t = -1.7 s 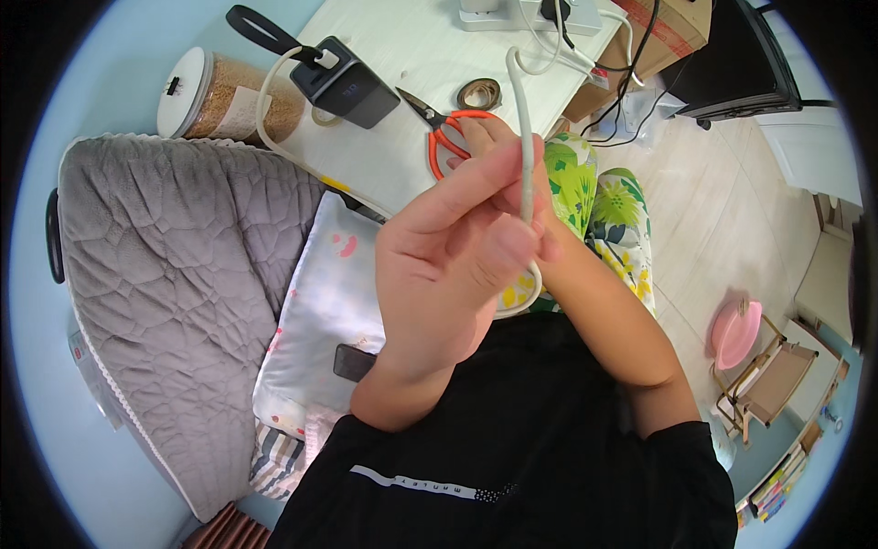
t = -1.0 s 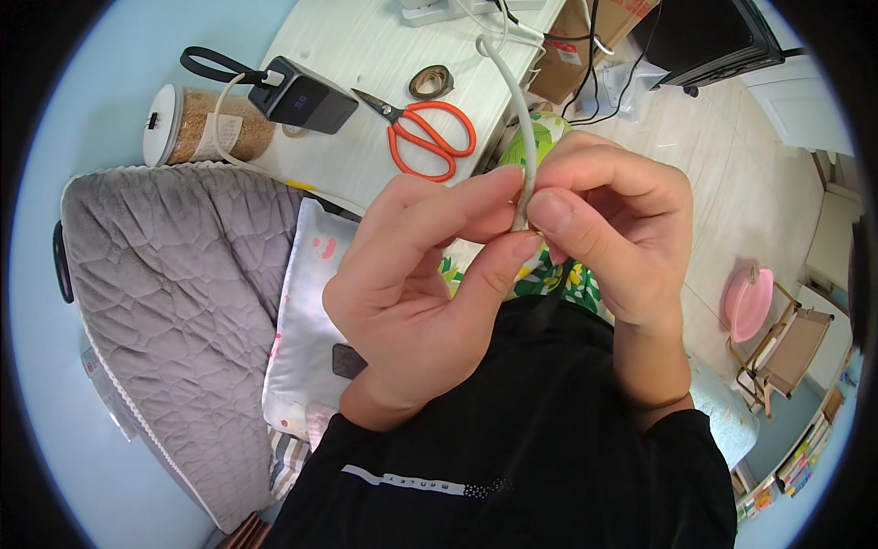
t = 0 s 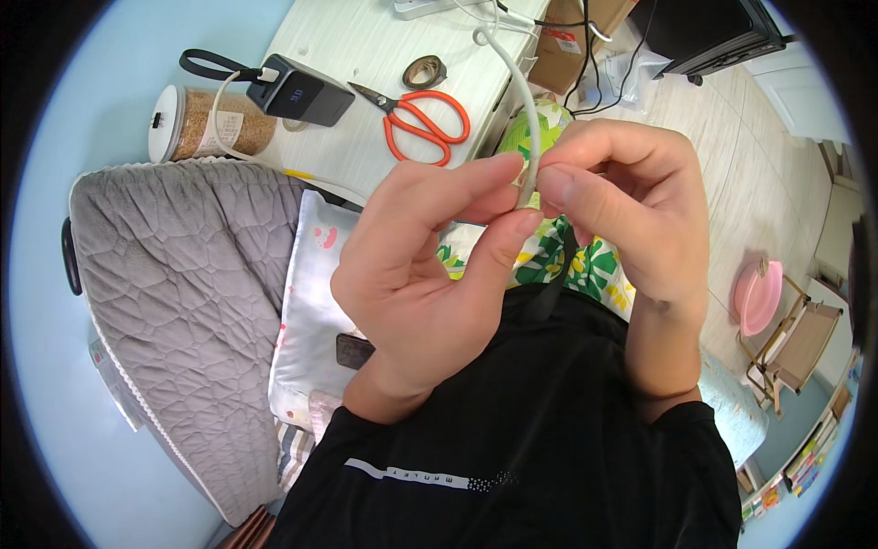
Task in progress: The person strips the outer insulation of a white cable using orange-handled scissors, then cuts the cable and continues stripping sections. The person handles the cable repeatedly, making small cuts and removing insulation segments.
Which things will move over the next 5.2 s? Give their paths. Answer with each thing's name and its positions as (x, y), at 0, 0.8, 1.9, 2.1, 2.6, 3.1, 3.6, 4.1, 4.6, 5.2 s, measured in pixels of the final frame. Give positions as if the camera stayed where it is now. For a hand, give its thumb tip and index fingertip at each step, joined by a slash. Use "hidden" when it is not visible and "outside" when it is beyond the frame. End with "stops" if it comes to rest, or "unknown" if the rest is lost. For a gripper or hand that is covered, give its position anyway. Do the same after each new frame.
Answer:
white charging cable: (525, 192) (493, 172) (507, 152) (503, 150) (514, 174) (535, 190) (553, 182) (570, 178) (570, 186) (538, 189)
left hand: (524, 220)/(500, 159) (482, 201)/(460, 136) (498, 180)/(483, 134) (492, 176)/(484, 128) (471, 152)/(513, 157) (510, 157)/(525, 160) (538, 188)/(522, 163) (553, 193)/(520, 176) (551, 207)/(525, 198) (524, 216)/(482, 202)
right hand: (559, 177)/(542, 179) (514, 156)/(502, 151) (494, 91)/(473, 101) (532, 93)/(509, 115) (552, 159)/(539, 152) (561, 182)/(543, 153) (589, 172)/(577, 180) (605, 161)/(585, 184) (598, 161)/(606, 197) (586, 208)/(583, 164)

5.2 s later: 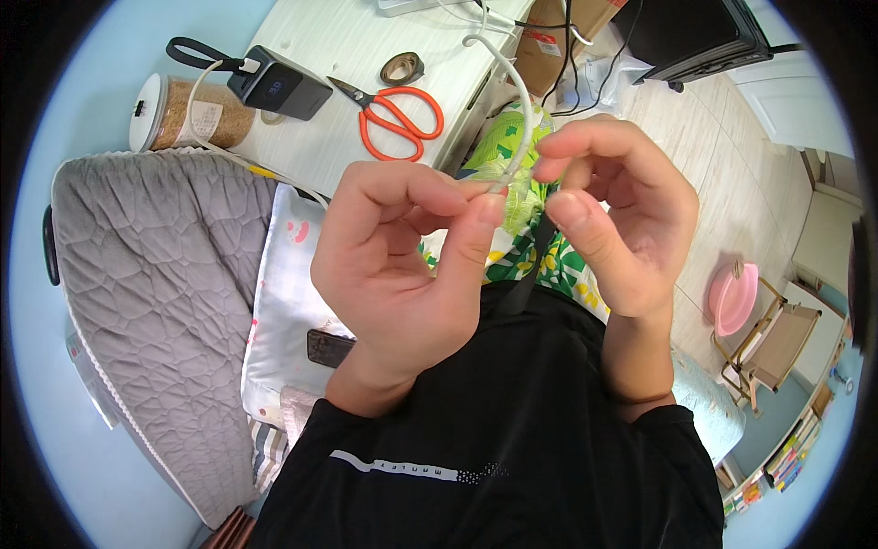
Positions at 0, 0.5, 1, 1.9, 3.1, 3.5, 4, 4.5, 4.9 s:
white charging cable: (506, 178) (518, 189) (514, 181) (491, 164) (418, 145) (403, 139) (373, 137) (308, 130) (357, 132)
left hand: (492, 205)/(450, 190) (496, 211)/(460, 209) (494, 206)/(483, 170) (470, 188)/(482, 173) (411, 156)/(415, 151) (390, 155)/(404, 149) (365, 150)/(376, 146) (301, 149)/(317, 141) (350, 156)/(356, 151)
right hand: (554, 197)/(552, 156) (550, 205)/(543, 199) (546, 198)/(544, 191) (577, 159)/(572, 153) (556, 221)/(563, 205) (555, 205)/(557, 195) (562, 209)/(567, 211) (554, 174)/(550, 177) (404, 91)/(402, 98)

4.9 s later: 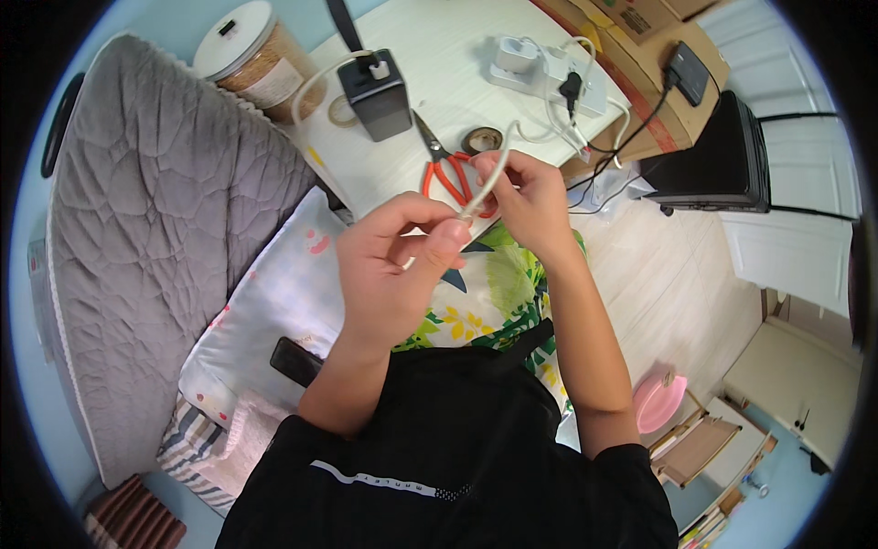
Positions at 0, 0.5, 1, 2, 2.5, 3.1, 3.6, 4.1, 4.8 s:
white charging cable: (469, 210) (479, 208) (483, 206) (470, 197) (492, 223) (518, 242) (502, 232) (486, 229) (501, 271)
orange-handled scissors: (443, 162) (443, 162) (443, 162) (443, 162) (443, 162) (443, 162) (443, 162) (445, 159) (509, 256)
left hand: (457, 229)/(457, 224) (468, 226)/(468, 220) (468, 222)/(475, 217) (444, 204)/(488, 210) (488, 243)/(496, 228) (496, 252)/(499, 239) (480, 244)/(492, 226) (466, 235)/(492, 236) (518, 298)/(513, 291)
right hand: (484, 167)/(477, 171) (446, 114)/(466, 126) (448, 110)/(465, 121) (492, 165)/(496, 161) (505, 235)/(518, 222) (531, 262)/(532, 261) (537, 240)/(528, 247) (464, 212)/(486, 187) (519, 299)/(510, 270)

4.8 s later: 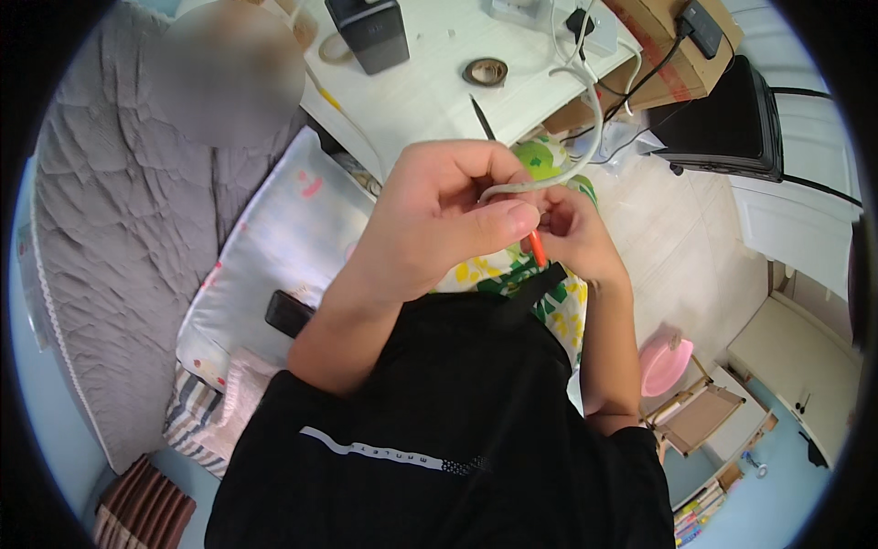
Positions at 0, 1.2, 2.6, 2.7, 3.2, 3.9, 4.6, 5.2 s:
white charging cable: (510, 188) (504, 212) (510, 201) (503, 198) (428, 137) (374, 87) (436, 108) (532, 192)
orange-handled scissors: (516, 192) (623, 242) (612, 247) (616, 246) (522, 170) (521, 155) (546, 170) (633, 191)
left hand: (532, 218)/(524, 213) (490, 237)/(485, 225) (494, 253)/(488, 245) (496, 252)/(487, 245) (479, 174)/(476, 179) (425, 111)/(410, 104) (436, 116)/(462, 121) (519, 209)/(519, 190)
right hand: (528, 237)/(518, 206) (630, 297)/(664, 246) (611, 280)/(659, 249) (618, 284)/(662, 249) (526, 190)/(556, 184) (524, 178)/(553, 181) (523, 191)/(538, 196) (548, 194)/(582, 186)

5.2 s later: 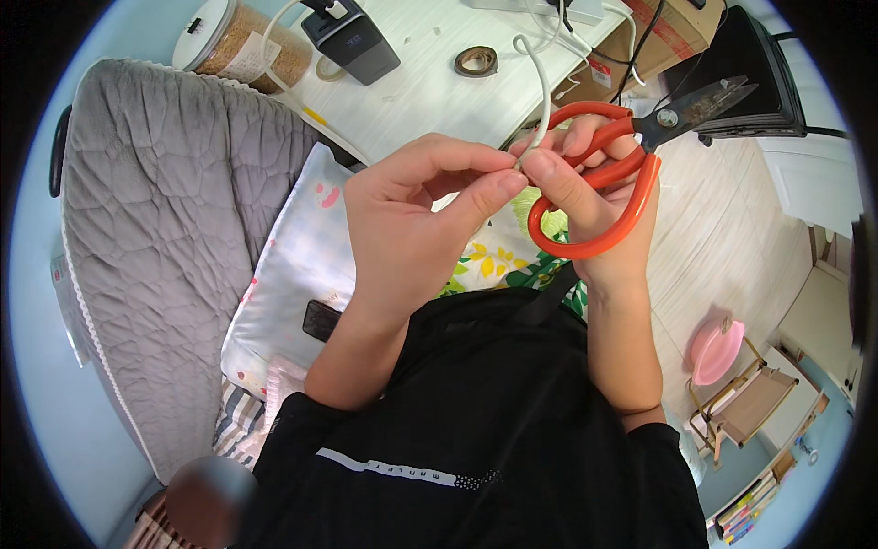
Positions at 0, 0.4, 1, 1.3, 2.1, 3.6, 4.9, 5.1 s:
white charging cable: (521, 162) (529, 171) (529, 176) (529, 177) (531, 189) (533, 182) (516, 174) (515, 172)
orange-handled scissors: (631, 144) (632, 157) (634, 167) (629, 167) (634, 164) (633, 156) (609, 149) (624, 147)
left hand: (512, 183)/(507, 162) (515, 190)/(514, 172) (517, 192)/(515, 179) (518, 194)/(514, 179) (520, 201)/(520, 182) (525, 199)/(509, 174) (514, 195)/(494, 163) (512, 194)/(492, 163)
right hand: (537, 162)/(574, 148) (544, 173)/(571, 160) (546, 185)/(576, 167) (545, 183)/(571, 168) (552, 184)/(574, 164) (558, 177)/(578, 158) (540, 169)/(564, 155) (546, 169)/(570, 150)

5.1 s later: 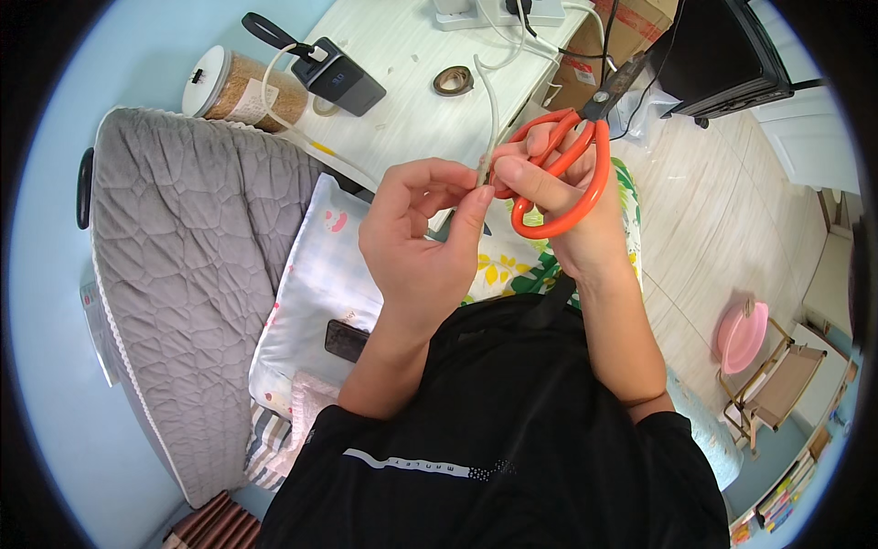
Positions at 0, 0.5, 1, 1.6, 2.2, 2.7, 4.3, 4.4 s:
white charging cable: (483, 174) (482, 178) (477, 178) (459, 176) (463, 171) (482, 200) (483, 164) (481, 164)
orange-handled scissors: (579, 133) (581, 131) (566, 125) (531, 108) (526, 107) (568, 113) stops
left hand: (486, 195)/(461, 169) (484, 197)/(461, 174) (477, 195)/(452, 175) (456, 196)/(445, 175) (461, 196)/(459, 152) (481, 220)/(501, 177) (466, 179)/(465, 169) (467, 179)/(466, 169)
right hand: (508, 166)/(532, 146) (503, 166)/(532, 145) (490, 161)/(518, 139) (458, 162)/(496, 139) (463, 146)/(487, 129) (504, 142)/(536, 131) (502, 159)/(524, 154) (502, 158)/(524, 153)

